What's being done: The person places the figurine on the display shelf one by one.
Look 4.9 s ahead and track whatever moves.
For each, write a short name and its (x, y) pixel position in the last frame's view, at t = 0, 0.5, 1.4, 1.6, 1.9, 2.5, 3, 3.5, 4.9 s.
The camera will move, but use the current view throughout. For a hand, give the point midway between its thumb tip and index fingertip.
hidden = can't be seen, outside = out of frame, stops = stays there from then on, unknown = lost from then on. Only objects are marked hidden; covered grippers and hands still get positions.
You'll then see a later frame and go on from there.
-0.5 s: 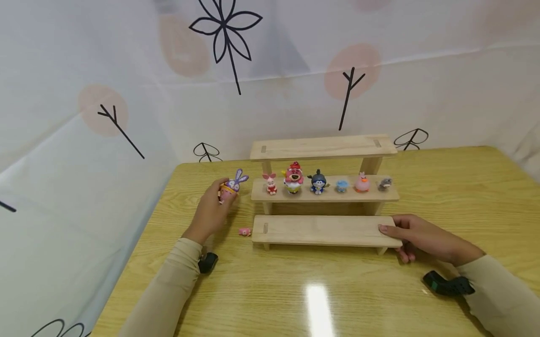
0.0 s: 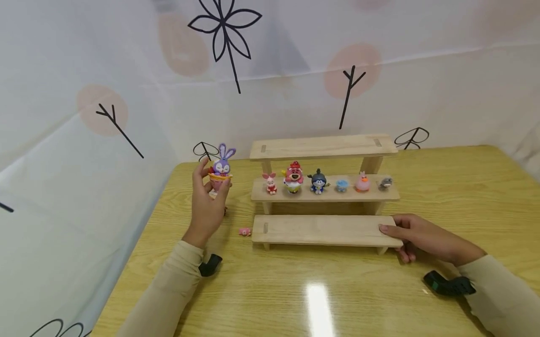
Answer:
purple bunny ice cream figurine: (220, 173) (227, 178) (338, 215) (348, 212) (364, 215) (372, 219) (375, 224) stops
left hand: (226, 168) (236, 176) (352, 218) (364, 214) (380, 215) (389, 219) (392, 224) (395, 222) (317, 223)

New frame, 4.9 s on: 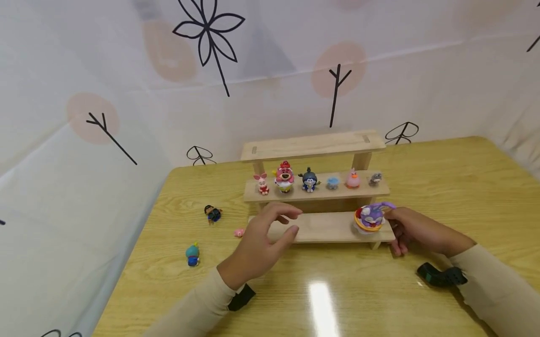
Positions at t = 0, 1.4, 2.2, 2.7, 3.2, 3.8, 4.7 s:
left hand: (308, 221) (219, 195) (224, 205) (224, 206) (225, 207) (227, 207) (230, 206)

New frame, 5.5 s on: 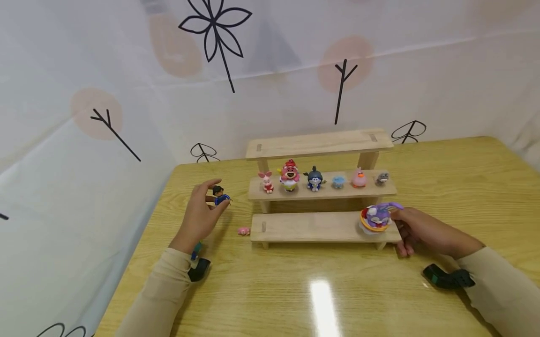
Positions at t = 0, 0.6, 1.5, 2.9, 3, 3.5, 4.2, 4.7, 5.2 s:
toy person in blue and black: (220, 198) (225, 194) (273, 198) (335, 221) stops
left hand: (232, 191) (237, 188) (286, 193) (354, 221) (354, 221) (355, 222) (358, 221) (358, 221) (347, 219)

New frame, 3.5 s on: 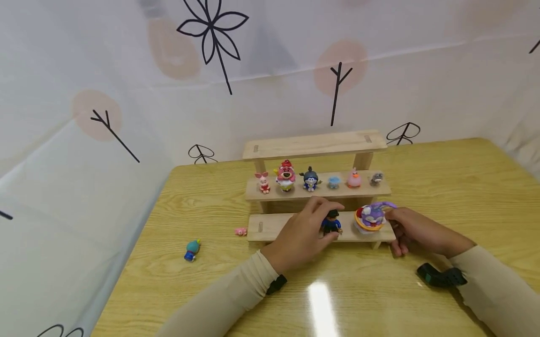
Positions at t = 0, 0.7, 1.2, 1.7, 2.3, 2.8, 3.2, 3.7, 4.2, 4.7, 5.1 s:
left hand: (350, 222) (353, 220) (353, 221) (342, 219) (291, 215) (257, 210) (245, 216) (251, 228) (251, 232) (250, 234) (249, 230)

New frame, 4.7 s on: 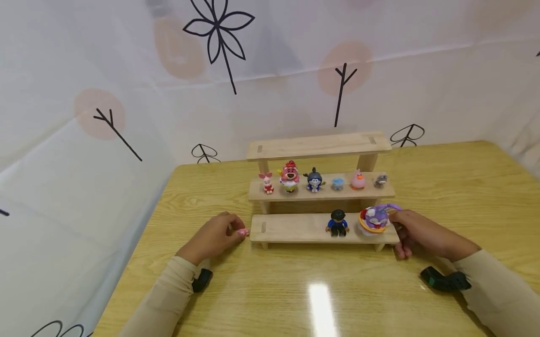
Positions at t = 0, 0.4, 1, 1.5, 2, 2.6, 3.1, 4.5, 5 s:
tiny pink figurine: (243, 231) (241, 227) (240, 217) (240, 212) (248, 213) (279, 215) (300, 220) (313, 225) (312, 225)
left hand: (253, 234) (252, 230) (251, 220) (250, 214) (260, 214) (292, 220) (312, 224) (325, 229) (323, 228)

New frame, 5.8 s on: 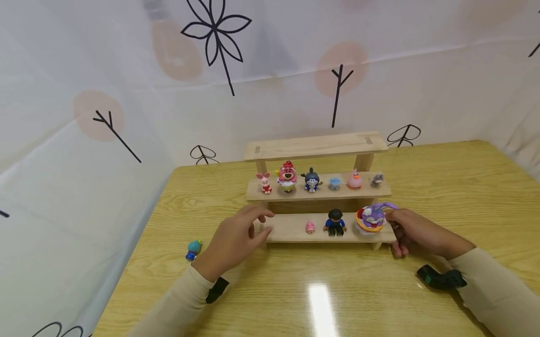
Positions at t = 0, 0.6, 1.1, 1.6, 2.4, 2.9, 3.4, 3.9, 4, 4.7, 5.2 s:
teal-headed blue figurine: (193, 250) (193, 250) (193, 250) (193, 247) (198, 243) (208, 239) (217, 231) (225, 229) (227, 228) (240, 226) (254, 223)
left hand: (280, 224) (231, 219) (207, 229) (209, 243) (213, 242) (223, 238) (232, 229) (241, 226) (242, 225) (256, 225) (269, 224)

